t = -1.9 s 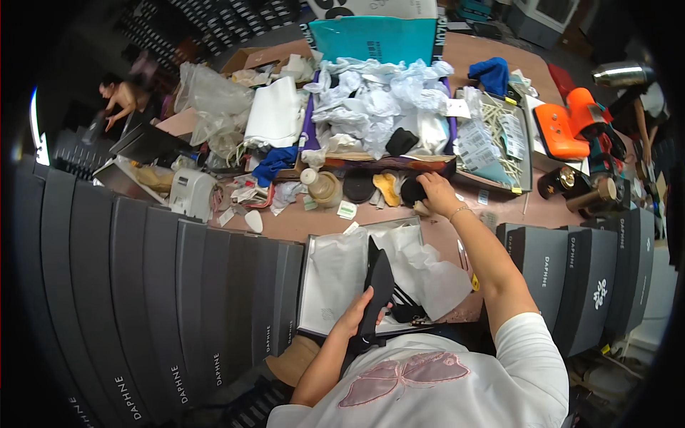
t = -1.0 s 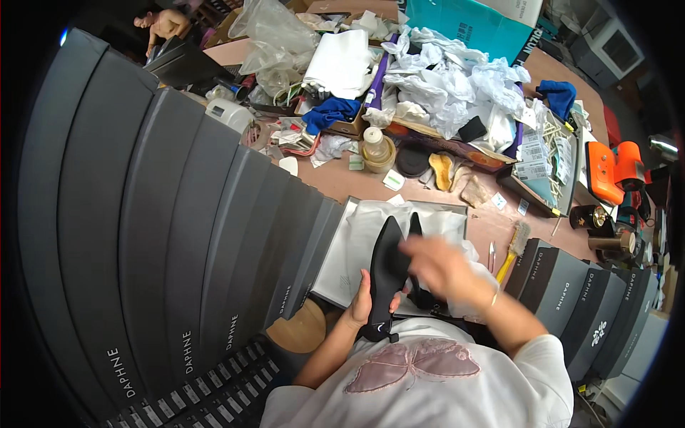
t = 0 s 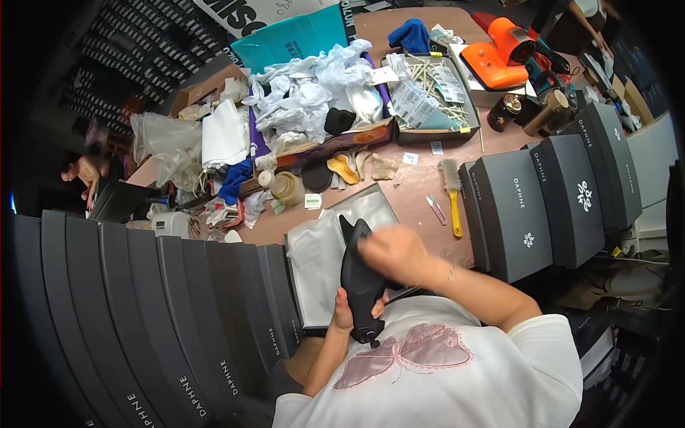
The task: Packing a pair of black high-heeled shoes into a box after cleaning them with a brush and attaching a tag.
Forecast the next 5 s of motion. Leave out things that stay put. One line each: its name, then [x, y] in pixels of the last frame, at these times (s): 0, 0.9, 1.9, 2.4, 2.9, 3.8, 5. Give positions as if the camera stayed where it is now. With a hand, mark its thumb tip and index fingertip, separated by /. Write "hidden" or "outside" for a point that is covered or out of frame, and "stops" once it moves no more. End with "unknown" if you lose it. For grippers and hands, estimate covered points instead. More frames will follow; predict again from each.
black high-heeled shoe: [362, 284] [316, 270] [289, 239] [360, 236] [340, 316] [355, 305] [306, 292]
black oval sponge: [364, 242] [360, 277] [393, 255] [394, 257] hidden hidden hidden
left hand: [328, 289]/[381, 282] [293, 244]/[329, 237] [304, 236]/[321, 215] [327, 257]/[328, 248] [364, 285]/[369, 270] [326, 261]/[348, 261] [328, 292]/[351, 299]
right hand: [370, 273]/[365, 265] [386, 284]/[369, 275] [400, 262]/[395, 243] [379, 234]/[370, 227] [360, 283]/[341, 275] [354, 283]/[353, 276] [406, 214]/[405, 188]

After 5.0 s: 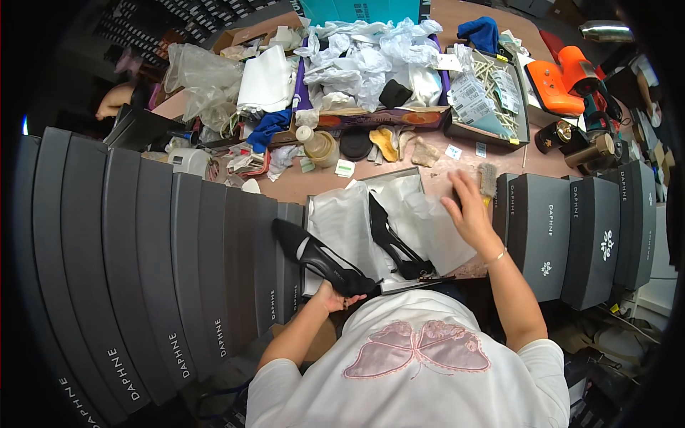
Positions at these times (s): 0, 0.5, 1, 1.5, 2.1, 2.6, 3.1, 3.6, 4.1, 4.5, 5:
black high-heeled shoe: [321, 260] [326, 237] stops
black high-heeled shoe: [394, 240] [382, 235] [372, 261] [362, 268] [382, 252] [373, 228] [371, 229] [343, 206] [416, 252] [423, 264] [402, 239]
black oval sponge: hidden [473, 192] [473, 192] [473, 192] [470, 185] [387, 273] [426, 265] [447, 270] [486, 139] [435, 185] [465, 165]
white shoe insert: hidden [390, 223] [388, 226] [432, 234] [438, 207] hidden hidden hidden hidden hidden hidden
thin black buckled strap: hidden hidden hidden [377, 309] [369, 287] [346, 265] [316, 234] [394, 266] hidden hidden hidden
left hand: [338, 264]/[359, 276] [341, 261]/[352, 249] [357, 237]/[392, 247] [343, 248]/[384, 256] [344, 232]/[387, 236] [347, 226]/[380, 229] [329, 220]/[373, 213] [302, 202]/[353, 205] [400, 251]/[391, 230] [397, 254]/[400, 257] [392, 232]/[392, 231]
right hand: [442, 207]/[448, 181] [386, 270]/[387, 256] [424, 237]/[425, 219] [439, 235]/[432, 211] [471, 192]/[471, 171] [387, 273]/[378, 266] [433, 281]/[424, 265] [458, 277]/[450, 263] [461, 182]/[449, 163] [456, 192]/[447, 174] [474, 175]/[467, 159]

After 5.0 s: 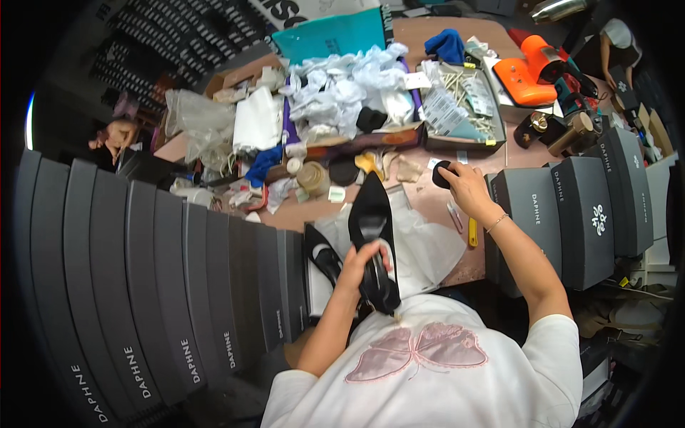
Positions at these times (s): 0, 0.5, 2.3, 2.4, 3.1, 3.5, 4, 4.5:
black high-heeled shoe: [374, 241] [373, 235] [381, 291] stops
black oval sponge: [444, 174] [460, 201] stops
thin black buckled strap: hidden [389, 271] [380, 281] [380, 281] [390, 280] [384, 281] [385, 283] [380, 290]
left hand: [380, 245]/[381, 245] [373, 227]/[382, 236] [374, 286]/[376, 285] [375, 286]/[377, 285] [382, 286]/[386, 285] [379, 290]/[381, 288] [384, 287]/[384, 280] [390, 293]/[382, 283]
right hand: [453, 182]/[445, 168] [401, 283]/[409, 276] [380, 289]/[394, 288] [381, 288]/[395, 287] [396, 284]/[398, 281] [391, 283]/[392, 285] stops

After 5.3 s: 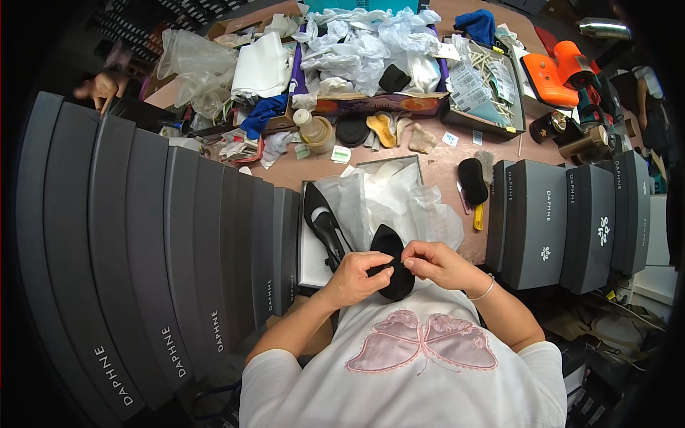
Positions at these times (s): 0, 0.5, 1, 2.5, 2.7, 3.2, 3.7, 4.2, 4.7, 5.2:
black high-heeled shoe: [391, 263] [391, 262] [401, 245] [404, 223] [408, 226] [405, 230] [409, 245] stops
thin black buckled strap: [397, 262] [417, 247] [465, 206] [426, 250] [438, 249] [427, 258] [424, 245] [421, 248] [424, 249] [430, 262]
left hand: [390, 271]/[392, 262] [394, 273]/[392, 260] [417, 272]/[410, 264] [380, 268]/[383, 251] [394, 260]/[389, 257] [415, 263]/[417, 261] [412, 248]/[416, 247] [414, 247]/[418, 246] [417, 259]/[413, 247] [426, 273]/[426, 261]
right hand: [405, 263]/[406, 267] [408, 270]/[408, 268] [481, 217]/[479, 221] [438, 250]/[433, 256] [454, 253]/[449, 252] [435, 262]/[433, 258] [432, 254]/[434, 253] [424, 260]/[426, 253] [427, 259]/[429, 254] [433, 265]/[441, 262]

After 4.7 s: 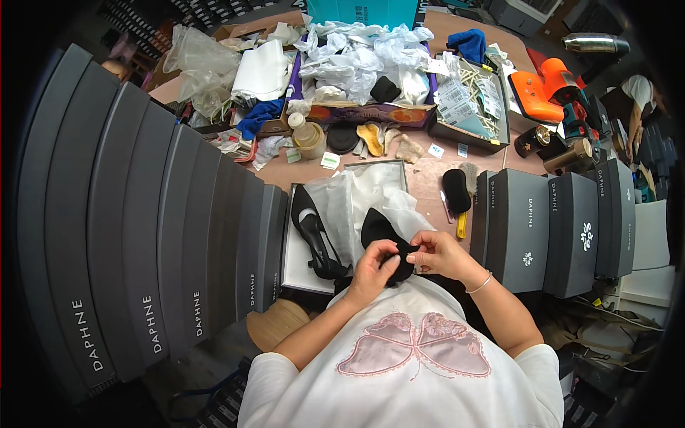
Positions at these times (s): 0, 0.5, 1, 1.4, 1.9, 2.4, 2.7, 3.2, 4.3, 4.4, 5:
black high-heeled shoe: [386, 245] [388, 241] [387, 241] [384, 243] [386, 242] [388, 242] [389, 238] [398, 240] [375, 225] [376, 221] [388, 219]
black oval sponge: [457, 192] [457, 192] [457, 192] [457, 192] [457, 192] [457, 192] [457, 192] [457, 192] [454, 186] [452, 183] [397, 262]
thin black buckled strap: [407, 250] [412, 264] [413, 263] [405, 256] [396, 260] [400, 262] [400, 260] [391, 249] [354, 293] [361, 294] hidden
left hand: [399, 260]/[396, 248] [408, 274]/[409, 263] [406, 270]/[404, 259] [402, 267]/[399, 258] [392, 272]/[390, 268] [399, 265]/[400, 261] [401, 262]/[400, 258] [378, 247]/[379, 243] [364, 236]/[374, 222] [360, 226]/[374, 221] [370, 229]/[359, 219]
right hand: [410, 260]/[412, 256] [415, 267]/[423, 264] [418, 264]/[415, 256] [408, 263]/[408, 252] [403, 272]/[406, 259] [406, 266]/[408, 255] [403, 273]/[405, 262] [415, 268]/[419, 250] [454, 198]/[464, 180] [453, 194]/[462, 177] [396, 258]/[386, 247]

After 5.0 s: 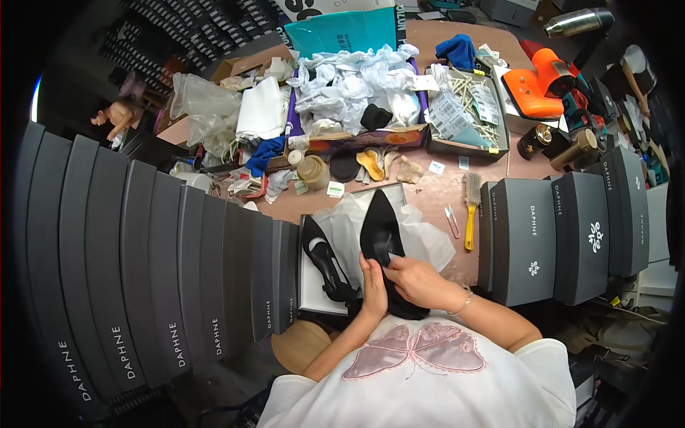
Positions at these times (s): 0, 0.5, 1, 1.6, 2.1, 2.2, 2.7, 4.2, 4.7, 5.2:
black high-heeled shoe: [384, 246] [367, 257] [374, 276] [363, 276] [353, 273] [353, 272] [381, 290] [377, 283] [355, 271] [325, 254]
black oval sponge: [400, 284] [454, 237] [370, 305] [437, 207] stops
yellow-handled brush: [471, 211] [471, 211] [471, 211] [470, 203] [475, 200] [468, 201] [406, 293] [426, 264] [393, 296] [454, 278]
thin black buckled strap: hidden hidden hidden [373, 338] [379, 332] [371, 334] hidden hidden hidden [354, 304]
left hand: [371, 255]/[363, 245] [371, 256]/[387, 258] [379, 295]/[408, 307] [361, 272]/[374, 258] [355, 300]/[374, 282] [351, 292]/[380, 280] [363, 319]/[399, 310] [369, 320]/[399, 302] [331, 263]/[381, 260] [305, 234]/[344, 226]
right hand: [397, 280]/[387, 271] [462, 239]/[458, 217] [409, 275]/[386, 266] [459, 208]/[469, 194] [476, 215]/[485, 197] [471, 217]/[477, 199] [449, 264]/[433, 243] [465, 273]/[455, 250] [425, 311]/[412, 294] [463, 303]/[455, 283]

